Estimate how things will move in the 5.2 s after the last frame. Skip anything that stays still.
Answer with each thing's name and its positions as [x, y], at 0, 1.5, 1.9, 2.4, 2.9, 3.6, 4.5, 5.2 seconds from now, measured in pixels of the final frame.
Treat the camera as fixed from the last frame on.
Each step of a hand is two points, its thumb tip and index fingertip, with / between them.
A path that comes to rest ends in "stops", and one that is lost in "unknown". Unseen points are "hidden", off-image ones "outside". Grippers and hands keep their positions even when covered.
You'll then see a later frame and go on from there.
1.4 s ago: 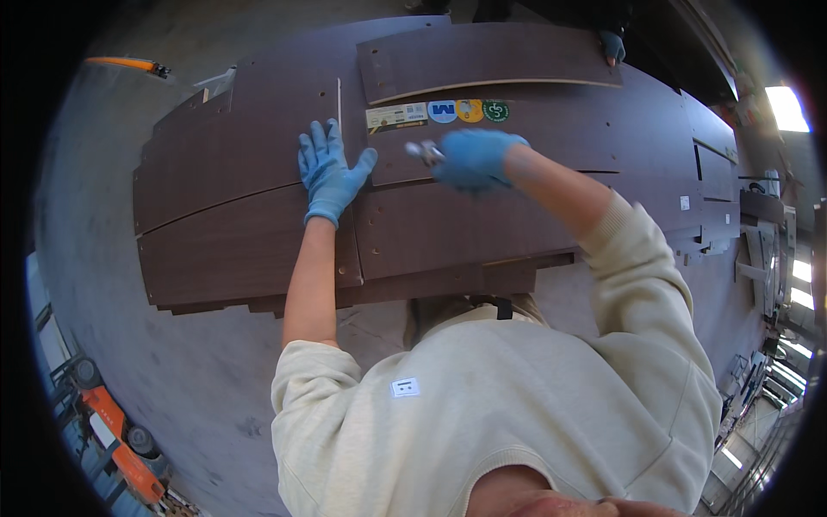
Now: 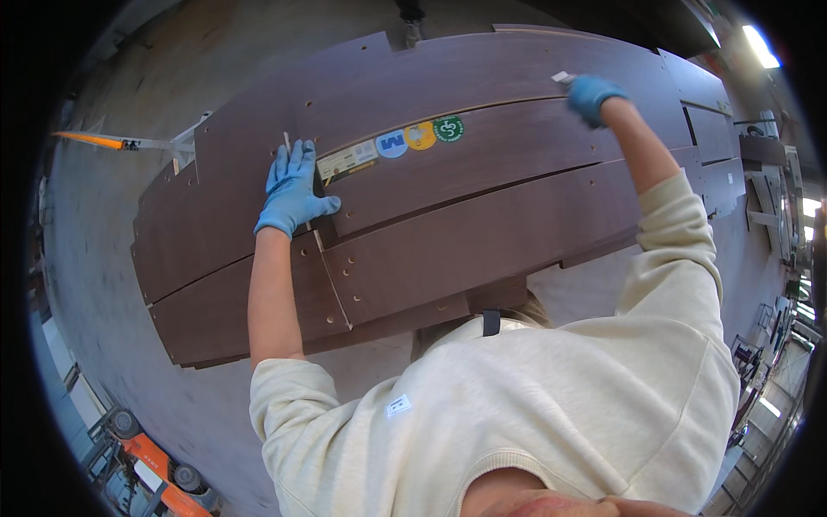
metal air blow gun with orange trigger and hose: [569, 83] [612, 155] [609, 177] [565, 199] [650, 149] [640, 222] [653, 159] [683, 151]
right hand: [563, 103]/[568, 110] [598, 159]/[594, 163] [597, 186]/[592, 189] [585, 213]/[582, 217] [643, 173]/[642, 177] [646, 234]/[643, 238] [658, 176]/[653, 179] [684, 160]/[682, 157]

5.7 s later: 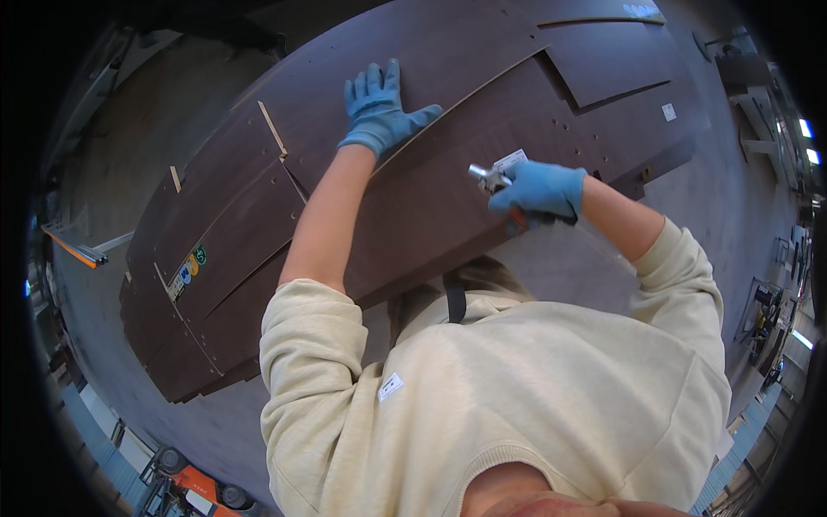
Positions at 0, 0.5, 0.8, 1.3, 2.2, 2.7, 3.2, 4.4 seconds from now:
metal air blow gun with orange trigger and hose: [492, 180] [486, 146] [435, 101] [369, 156] [483, 239] [488, 139] [347, 105] [385, 98]
left hand: [432, 111]/[390, 61] [413, 114]/[398, 83] [371, 67]/[383, 78] [400, 78]/[391, 84] [429, 124]/[407, 80] [393, 112]/[377, 82] [323, 138]/[285, 92] [303, 107]/[296, 94]
right hand: [500, 195]/[506, 196] [515, 153]/[515, 152] [451, 119]/[453, 111] [387, 184]/[386, 169] [453, 272]/[461, 261] [481, 166]/[496, 173] [365, 119]/[365, 106] [380, 119]/[396, 120]

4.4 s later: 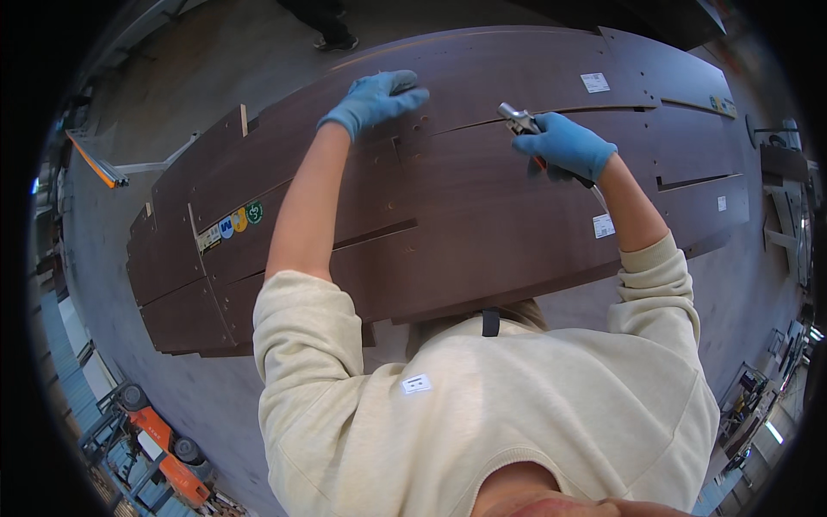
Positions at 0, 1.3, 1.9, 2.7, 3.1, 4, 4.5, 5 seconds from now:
metal air blow gun with orange trigger and hose: [522, 123] [312, 134] [220, 273] [190, 210] [242, 280] [241, 277] [436, 95] [517, 31]
left hand: [425, 97]/[411, 79] [288, 204]/[255, 168] [289, 198]/[261, 167] [188, 269]/[176, 261] [192, 274]/[180, 258] [155, 280]/[165, 260] [242, 225]/[219, 195] [518, 102]/[490, 49]
right hand: [514, 142]/[521, 147] [304, 171]/[336, 174] [224, 275]/[242, 263] [202, 230]/[214, 219] [236, 290]/[252, 275] [243, 291]/[254, 281] [414, 149]/[433, 139] [512, 57]/[518, 66]

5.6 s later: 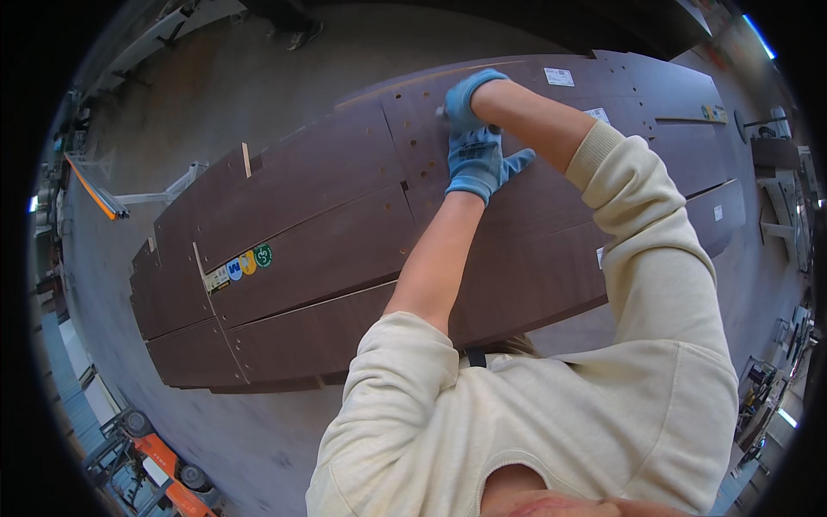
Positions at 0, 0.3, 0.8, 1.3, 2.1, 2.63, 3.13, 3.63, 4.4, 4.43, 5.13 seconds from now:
metal air blow gun with orange trigger and hose: [443, 112] [350, 250] [522, 79] [402, 139] [416, 185] [389, 203] [363, 223] [429, 293] [651, 256] [656, 247] [572, 147]
right hand: [451, 120]/[454, 114] [361, 244]/[362, 231] [529, 90]/[535, 85] [405, 147]/[420, 151] [401, 220]/[419, 218] [392, 240]/[410, 235] [373, 249]/[375, 227] [417, 308]/[416, 317] [659, 263]/[623, 268] [666, 251]/[632, 257] [570, 147]/[568, 181]

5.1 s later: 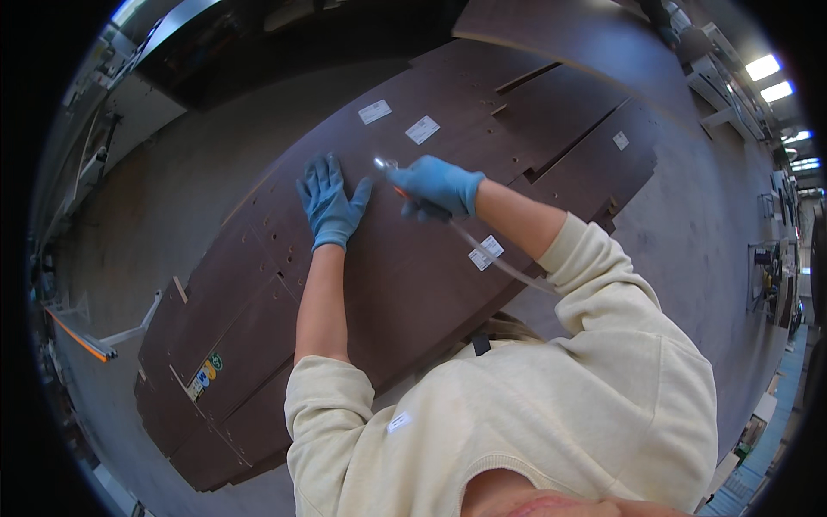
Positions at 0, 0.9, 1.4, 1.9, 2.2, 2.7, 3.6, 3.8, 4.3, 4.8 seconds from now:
metal air blow gun with orange trigger and hose: [394, 173] [611, 192] [635, 186] [533, 41] [538, 26] [537, 23] [551, 32] [549, 41] [610, 67] [589, 58]
left hand: [364, 183]/[328, 155] [560, 172]/[549, 135] [575, 157]/[568, 127] [601, 175]/[586, 145] stops
right hand: [389, 176]/[408, 205] [618, 190]/[607, 210] [635, 186]/[646, 204] [531, 41]/[534, 63] [527, 34]/[532, 46] [537, 36]/[538, 38] [548, 24]/[556, 36] [547, 41]/[560, 52] [612, 68]/[623, 75] [597, 58]/[600, 71]

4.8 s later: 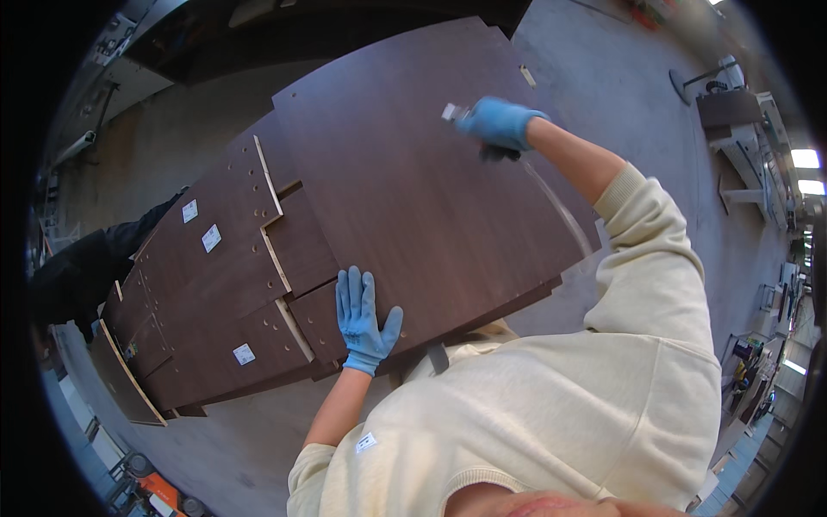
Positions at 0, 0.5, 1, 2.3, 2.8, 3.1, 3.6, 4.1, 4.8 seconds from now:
metal air blow gun with orange trigger and hose: [461, 116] [517, 239] [570, 296] [354, 235] [329, 145] [388, 84] [502, 38] [359, 203] [261, 458]
left hand: [395, 307]/[369, 274] [394, 306]/[367, 273] [394, 303]/[369, 272] [336, 347]/[312, 325] [303, 333]/[276, 317] [383, 312]/[356, 285] [408, 301]/[383, 272] [405, 302]/[379, 273] [282, 441]/[274, 431]
right hand: [474, 117]/[483, 137] [517, 235]/[544, 247] [583, 280]/[593, 298] [361, 247]/[386, 255] [337, 168]/[357, 166] [386, 87]/[400, 102] [494, 49]/[509, 62] [364, 196]/[379, 209] [259, 457]/[277, 465]

